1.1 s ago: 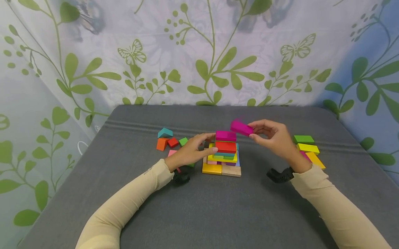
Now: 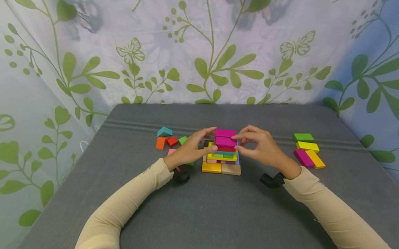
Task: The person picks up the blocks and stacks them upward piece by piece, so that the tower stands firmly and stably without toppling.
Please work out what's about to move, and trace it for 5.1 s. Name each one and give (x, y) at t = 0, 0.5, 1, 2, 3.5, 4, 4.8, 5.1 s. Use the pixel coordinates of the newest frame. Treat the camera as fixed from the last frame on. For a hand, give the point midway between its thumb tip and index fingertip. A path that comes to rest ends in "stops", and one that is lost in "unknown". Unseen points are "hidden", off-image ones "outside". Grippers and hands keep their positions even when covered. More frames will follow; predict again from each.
magenta rectangular block: (304, 158) (304, 158) (304, 158) (271, 151) (226, 130) stops
right hand: (238, 145) (260, 144) (306, 152) (277, 154) (233, 132) (257, 134) (315, 152) (311, 157)

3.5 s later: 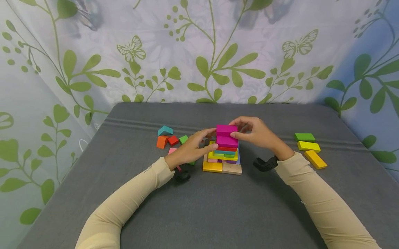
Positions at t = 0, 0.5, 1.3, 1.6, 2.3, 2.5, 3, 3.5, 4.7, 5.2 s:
golden yellow rectangular block: (315, 159) (315, 159) (315, 159) (309, 160) (274, 145) (262, 141) (235, 140) (228, 138) stops
right hand: (234, 132) (258, 133) (317, 152) (313, 157) (283, 149) (272, 144) (246, 142) (238, 141) (274, 122) (289, 123)

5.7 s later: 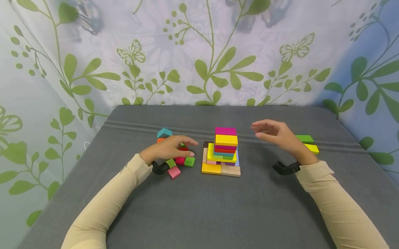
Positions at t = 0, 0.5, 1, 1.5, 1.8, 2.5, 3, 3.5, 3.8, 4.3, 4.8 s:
green square block: (190, 162) (190, 161) (201, 132) (220, 128) stops
pink square block: (174, 172) (174, 172) (174, 172) (174, 172) (174, 172) (174, 172) (184, 172) (203, 134) (224, 122) (234, 128) (233, 130)
left hand: (198, 151) (191, 163) (203, 135) (223, 130) (223, 129) (179, 163) (181, 175) (202, 138) (222, 125) (233, 129) (232, 131)
right hand: (257, 131) (234, 138) stops

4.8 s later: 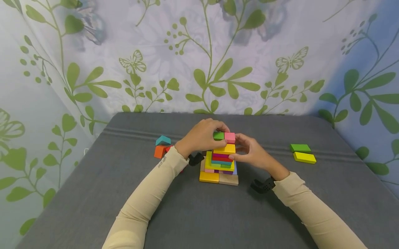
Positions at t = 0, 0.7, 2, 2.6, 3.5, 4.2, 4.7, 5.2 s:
crimson square block: (179, 167) (179, 167) (194, 156) (217, 145) stops
light green square block: (169, 171) (169, 171) (169, 171) hidden hidden (169, 171) (179, 170) (211, 141)
left hand: (229, 138) (211, 127) (197, 159) (219, 147) (218, 145) (170, 171) (179, 172) (211, 144)

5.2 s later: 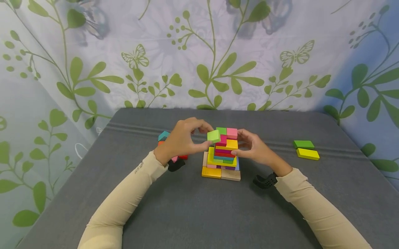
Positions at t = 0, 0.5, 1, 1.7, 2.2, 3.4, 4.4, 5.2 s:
light green square block: (214, 136) (234, 139) stops
red square block: (183, 157) (183, 157) (183, 157) (183, 157) (183, 157) (202, 129) (221, 128) (222, 128)
left hand: (214, 139) (234, 139) (231, 136) (220, 136) (217, 135) (204, 134) (224, 128) (188, 143)

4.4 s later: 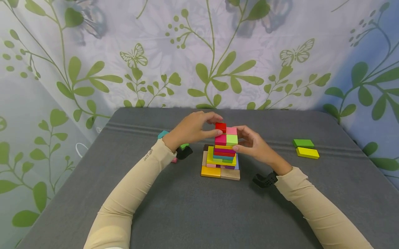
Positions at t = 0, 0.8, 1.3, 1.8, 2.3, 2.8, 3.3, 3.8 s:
green square block: (185, 146) (185, 144) (194, 130) (227, 118) (234, 128) stops
left hand: (223, 128) (188, 143) (197, 133) (229, 121) (236, 131) (231, 128) (226, 127) (201, 133)

